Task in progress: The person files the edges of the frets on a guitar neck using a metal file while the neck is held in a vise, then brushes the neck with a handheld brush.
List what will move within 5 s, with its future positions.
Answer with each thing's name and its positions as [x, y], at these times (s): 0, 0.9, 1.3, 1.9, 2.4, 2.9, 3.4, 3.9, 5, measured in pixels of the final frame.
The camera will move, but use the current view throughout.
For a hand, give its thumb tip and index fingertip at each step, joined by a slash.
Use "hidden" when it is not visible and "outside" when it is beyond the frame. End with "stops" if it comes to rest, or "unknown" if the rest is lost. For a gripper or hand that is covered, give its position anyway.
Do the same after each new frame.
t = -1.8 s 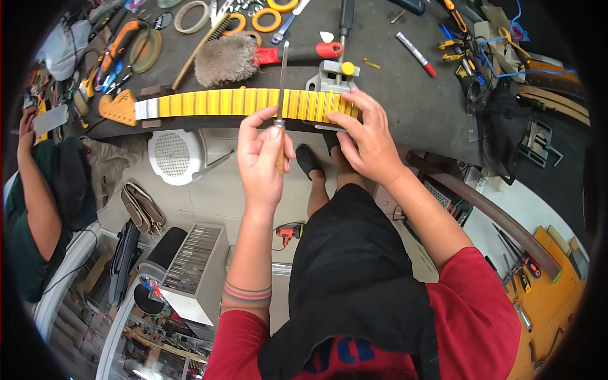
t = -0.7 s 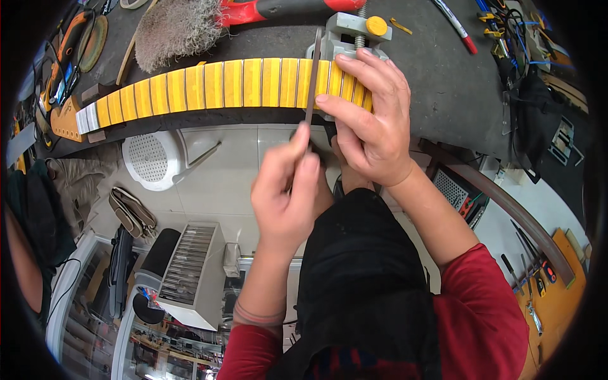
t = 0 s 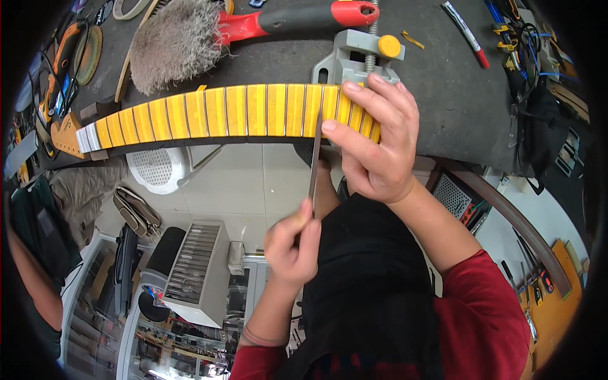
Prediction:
metal fret file with wooden handle: [314, 175] [314, 171] [318, 143] [314, 169] [319, 127] [319, 110] [320, 116] [314, 168] [321, 103]
left hand: [310, 214]/[305, 193] [312, 212]/[308, 190] [315, 200]/[312, 177] [316, 210]/[312, 187] [318, 186]/[314, 159] [321, 183]/[316, 151] [321, 190]/[314, 162] [316, 211]/[309, 190] [316, 176]/[315, 151]

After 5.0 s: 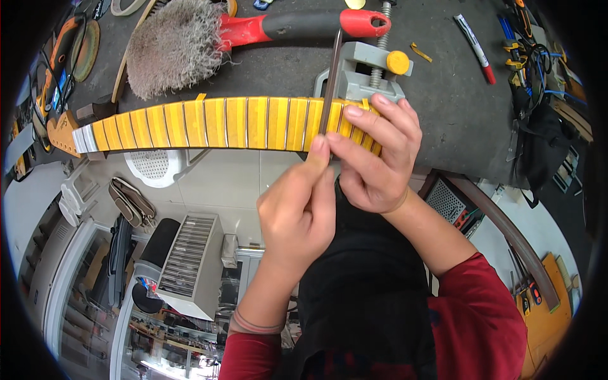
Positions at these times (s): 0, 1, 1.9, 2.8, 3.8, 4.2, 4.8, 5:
metal fret file with wooden handle: [326, 111] [320, 174] [314, 188] [319, 154] [318, 151] [307, 192] [315, 188] [328, 110]
left hand: [316, 183]/[317, 160] [315, 213]/[313, 194] [312, 231]/[307, 217] [314, 196]/[314, 178] [314, 202]/[314, 189] [306, 233]/[299, 219] [312, 218]/[309, 203] [322, 180]/[319, 156]
right hand: [347, 161]/[325, 142] [357, 152]/[329, 136] [353, 152]/[328, 145] [348, 158]/[325, 147] [350, 154]/[326, 146] stops

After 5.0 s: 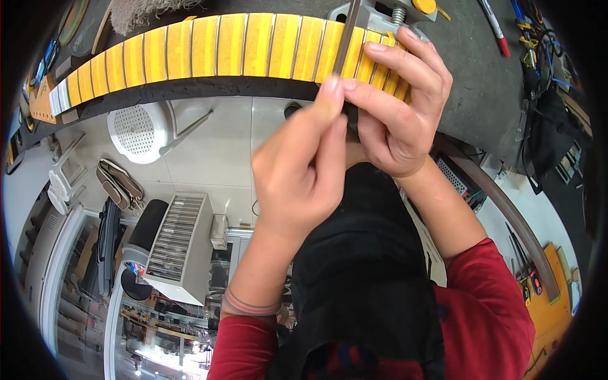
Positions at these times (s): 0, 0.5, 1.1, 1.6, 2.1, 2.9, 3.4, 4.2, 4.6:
metal fret file with wooden handle: [342, 52] [317, 152] [338, 84] [344, 47] [324, 141] [333, 89] [323, 142] stops
left hand: [331, 135]/[331, 101] [309, 199]/[304, 181] [326, 151]/[328, 119] [332, 126]/[333, 89] [310, 186]/[324, 162] [317, 156]/[327, 128] [318, 186]/[323, 164] [314, 188]/[320, 166] [315, 188]/[321, 169]
right hand: [366, 104]/[341, 88] [369, 105]/[344, 90] [368, 105]/[341, 87] [367, 105]/[344, 87] [369, 95]/[355, 80] [370, 97]/[348, 70] [365, 105]/[343, 71] stops

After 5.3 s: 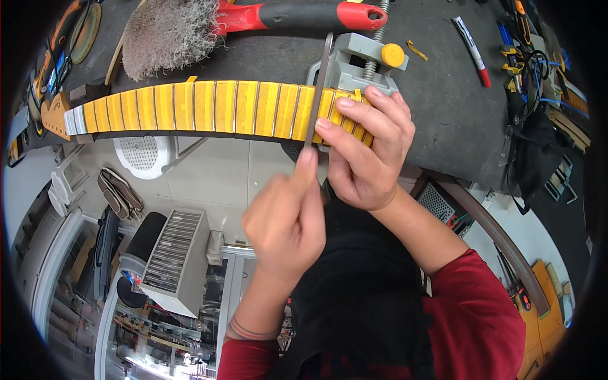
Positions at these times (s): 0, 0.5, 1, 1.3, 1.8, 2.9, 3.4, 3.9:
metal fret file with wooden handle: [313, 116] [306, 175] [305, 173] [305, 177] [305, 175] [304, 178] [303, 183] [309, 131]
left hand: [308, 185]/[309, 158] [297, 213]/[304, 196] [297, 211]/[304, 193] [298, 212]/[303, 195] [300, 209]/[303, 191] [296, 211]/[299, 195] [298, 214]/[300, 197] [302, 192]/[302, 174]
right hand: [340, 149]/[317, 126] [342, 148]/[319, 126] [343, 148]/[318, 126] [342, 148]/[318, 126] [343, 147]/[319, 127] [344, 146]/[319, 125] [342, 151]/[318, 143] [340, 151]/[314, 139]

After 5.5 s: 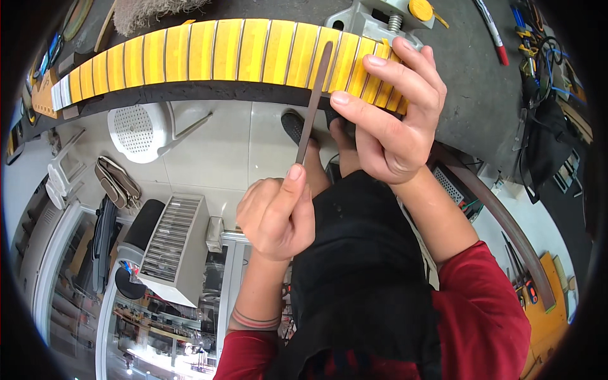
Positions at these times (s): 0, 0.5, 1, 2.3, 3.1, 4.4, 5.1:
metal fret file with wooden handle: [306, 131] [320, 130] [313, 157] [329, 96] [302, 143] [312, 156] [336, 55]
left hand: [291, 182]/[295, 165] [310, 176]/[313, 156] [305, 191]/[307, 173] [312, 163]/[313, 137] [296, 196]/[276, 158] [305, 206]/[296, 181] [326, 156]/[316, 112]

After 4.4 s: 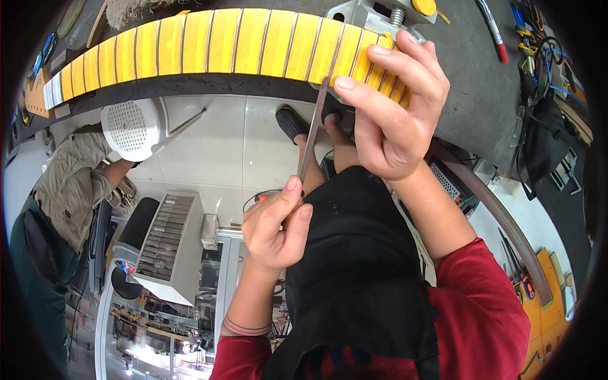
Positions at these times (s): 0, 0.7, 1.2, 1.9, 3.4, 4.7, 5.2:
metal fret file with wooden handle: [308, 153] [333, 50] [329, 92] [333, 53] [335, 75] [252, 304] [279, 285]
left hand: [301, 204]/[291, 179] [323, 153]/[312, 109] [317, 173]/[314, 138] [321, 151]/[317, 112] [319, 152]/[325, 115] [247, 314]/[248, 307] [277, 306]/[269, 305]
right hand: [363, 106]/[334, 89] [358, 116]/[331, 88] [356, 118]/[335, 88] [354, 119]/[331, 86] [363, 110]/[335, 83] [275, 298]/[269, 286] [296, 273]/[287, 260]

